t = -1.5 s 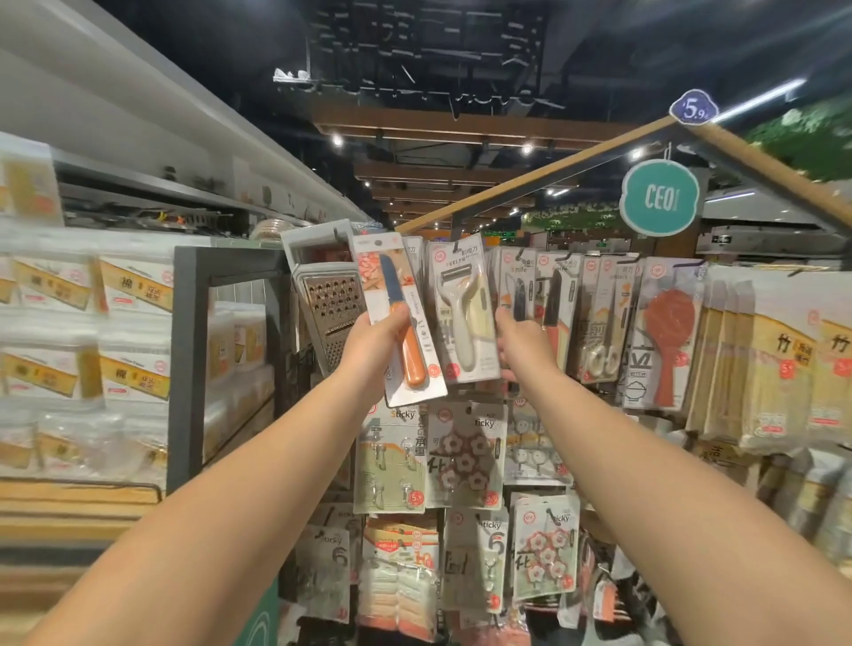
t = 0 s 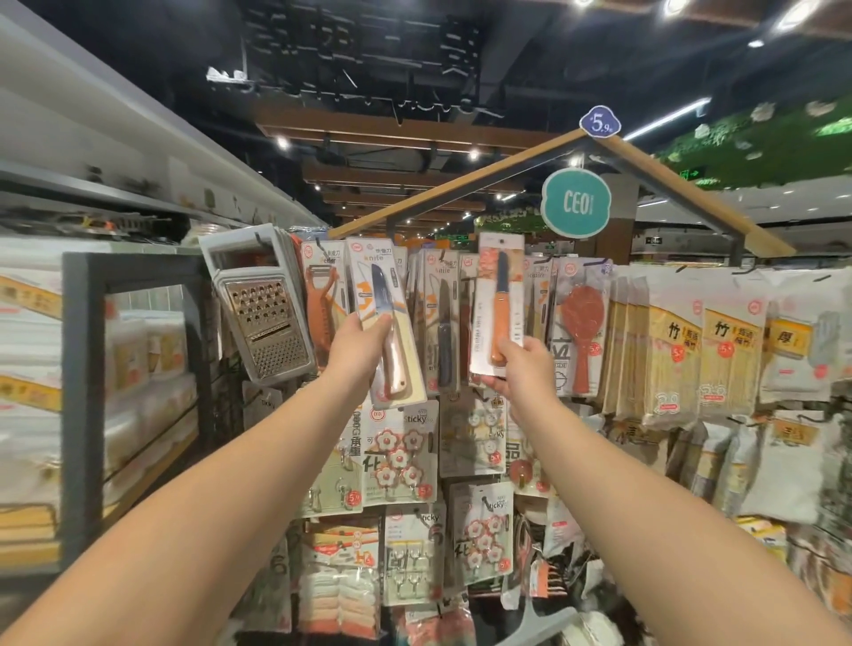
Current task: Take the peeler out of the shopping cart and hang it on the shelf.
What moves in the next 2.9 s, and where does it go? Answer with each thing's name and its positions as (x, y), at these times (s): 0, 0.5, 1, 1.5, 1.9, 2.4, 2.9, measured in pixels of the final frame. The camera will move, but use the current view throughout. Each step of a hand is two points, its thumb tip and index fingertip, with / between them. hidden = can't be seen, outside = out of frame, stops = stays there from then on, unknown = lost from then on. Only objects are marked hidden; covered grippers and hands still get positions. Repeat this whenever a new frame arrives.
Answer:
packaged beige-handled knife: (386, 322) (385, 328) (390, 326) (428, 333) (464, 334) (451, 318) (451, 322)
left hand: (384, 308)/(365, 311) (387, 316)/(368, 320) (392, 317)/(385, 318) (427, 333)/(432, 335) (445, 349)/(439, 348) (415, 350)/(416, 352) (405, 352)/(407, 355)
right hand: (501, 341)/(500, 339) (524, 353)/(522, 347) (524, 347)/(519, 343) (476, 375)/(471, 386) (458, 376)/(456, 367) (450, 352)/(452, 350) (452, 353)/(459, 366)

